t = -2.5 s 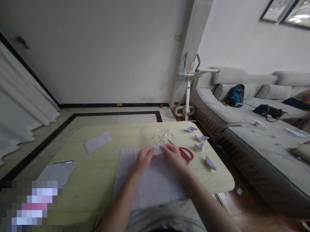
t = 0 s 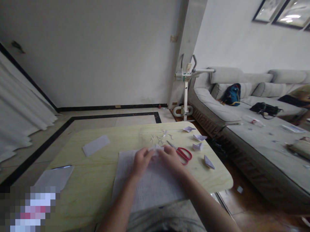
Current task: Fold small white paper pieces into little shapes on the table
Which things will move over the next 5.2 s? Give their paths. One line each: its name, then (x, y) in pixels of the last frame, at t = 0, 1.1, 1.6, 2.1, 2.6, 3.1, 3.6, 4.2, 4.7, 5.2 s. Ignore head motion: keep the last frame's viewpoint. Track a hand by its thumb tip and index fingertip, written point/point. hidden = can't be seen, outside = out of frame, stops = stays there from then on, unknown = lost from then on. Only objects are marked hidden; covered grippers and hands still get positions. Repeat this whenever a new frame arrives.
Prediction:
left hand: (155, 150)/(153, 155) (153, 149)/(152, 151) (154, 148)/(154, 149) (154, 148)/(153, 148) (154, 149)/(152, 148) (155, 149)/(156, 151) stops

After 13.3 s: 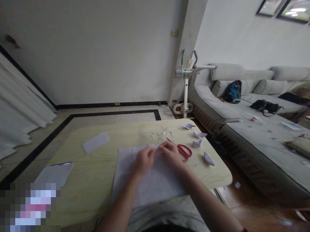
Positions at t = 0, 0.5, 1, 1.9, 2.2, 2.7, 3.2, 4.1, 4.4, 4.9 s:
left hand: (156, 150)/(155, 156) (158, 149)/(156, 154) (156, 149)/(154, 155) (159, 149)/(158, 147) (160, 149)/(159, 148) (157, 148)/(155, 145) (155, 147)/(154, 146) (155, 148)/(155, 146) (157, 148)/(156, 146) (156, 147)/(153, 144)
right hand: (159, 147)/(161, 150) (161, 145)/(162, 148) (161, 145)/(162, 148) (158, 148)/(159, 141) (160, 146)/(159, 142) (159, 147)/(159, 142) (158, 147)/(158, 142) (159, 148)/(160, 138) (158, 148)/(160, 139) (158, 147)/(158, 140)

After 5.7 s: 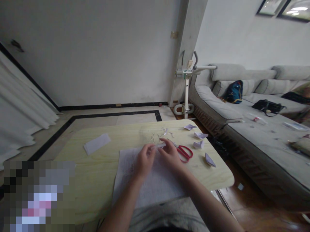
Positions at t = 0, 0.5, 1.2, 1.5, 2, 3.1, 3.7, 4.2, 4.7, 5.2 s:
left hand: (155, 148)/(155, 146) (160, 150)/(160, 143) (158, 152)/(159, 145) (157, 153)/(160, 145) (155, 152)/(157, 146) (160, 151)/(159, 150) (159, 150)/(158, 150) (156, 147)/(157, 152) stops
right hand: (160, 149)/(160, 140) (160, 147)/(160, 143) (164, 150)/(160, 142) (163, 149)/(162, 147) (162, 153)/(161, 152) (162, 153)/(163, 150) (159, 151)/(161, 151) (162, 149)/(160, 147) (161, 148)/(160, 144) (160, 148)/(160, 148)

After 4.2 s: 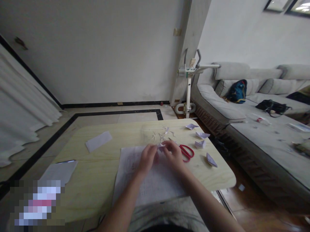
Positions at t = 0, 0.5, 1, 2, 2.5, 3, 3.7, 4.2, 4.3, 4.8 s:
right hand: (163, 148)/(162, 146) (163, 147)/(162, 143) (161, 146)/(161, 147) (160, 148)/(161, 148) (160, 148)/(160, 147) (161, 150)/(161, 146) (161, 151)/(161, 147) (159, 150)/(161, 145) (160, 151)/(161, 144) (159, 153)/(160, 144)

